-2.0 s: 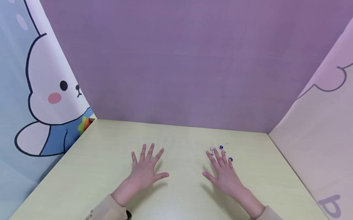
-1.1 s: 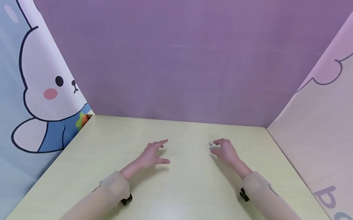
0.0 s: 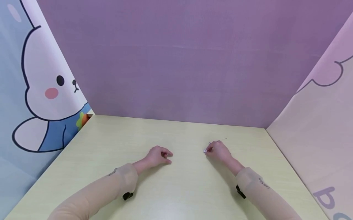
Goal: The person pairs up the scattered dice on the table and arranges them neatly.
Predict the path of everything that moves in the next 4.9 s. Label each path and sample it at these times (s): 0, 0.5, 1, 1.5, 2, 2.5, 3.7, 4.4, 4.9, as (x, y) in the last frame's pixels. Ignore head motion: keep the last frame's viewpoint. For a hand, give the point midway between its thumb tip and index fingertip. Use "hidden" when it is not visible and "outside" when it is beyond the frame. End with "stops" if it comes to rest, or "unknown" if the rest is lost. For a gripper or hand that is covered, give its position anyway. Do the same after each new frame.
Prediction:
white die: (205, 151) (197, 156) (188, 158) (180, 157) stops
white die: (210, 143) (210, 143) (210, 143) (210, 143) (210, 143) hidden (210, 141) (207, 147) (201, 153)
right hand: (205, 153) (198, 157) (187, 159) (180, 159) (179, 159) (194, 148) (210, 141) (207, 147) (201, 154)

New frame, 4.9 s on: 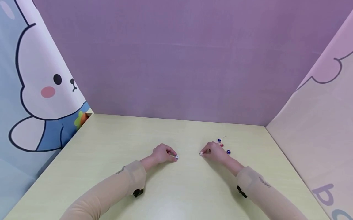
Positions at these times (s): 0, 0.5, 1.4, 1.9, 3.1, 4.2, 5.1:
white die: (201, 153) (192, 159) (180, 157) stops
red die: (220, 152) (220, 152) (220, 152) (220, 152) hidden (219, 152) (204, 162)
right hand: (201, 155) (192, 160) (181, 159) (181, 159) (218, 149) (220, 153) (204, 164)

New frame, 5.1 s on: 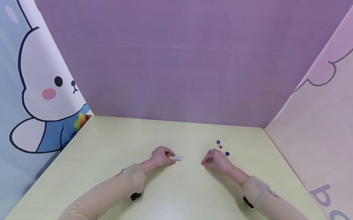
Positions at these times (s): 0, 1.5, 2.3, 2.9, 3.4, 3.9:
red die: (202, 163) (175, 164) stops
right hand: (203, 164) (175, 166) (177, 164) (198, 151) (217, 141) (220, 144)

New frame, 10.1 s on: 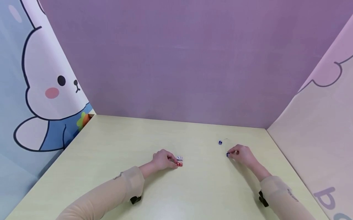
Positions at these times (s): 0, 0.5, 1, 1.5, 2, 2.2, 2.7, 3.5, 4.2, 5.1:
blue die: (228, 155) (223, 159) (216, 165) (206, 172) (194, 175) (187, 176) (178, 174) (176, 170) stops
left hand: (176, 165) (176, 165) (176, 165) (174, 166) (173, 172) stops
right hand: (228, 155) (223, 159) (216, 166) (205, 172) (192, 176) (186, 177) (177, 174) (175, 171) (192, 162) (224, 142)

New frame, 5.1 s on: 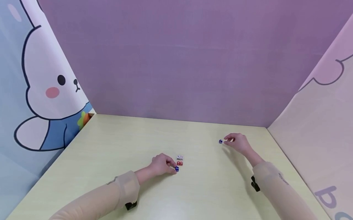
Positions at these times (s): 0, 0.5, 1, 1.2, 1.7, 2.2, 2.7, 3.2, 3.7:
blue die: (221, 141) (221, 141) (221, 142) (220, 142) (217, 147) (211, 154) (206, 162) (197, 169) (188, 171)
right hand: (224, 141) (222, 142) (221, 143) (220, 143) (218, 148) (212, 156) (207, 164) (198, 172) (188, 174)

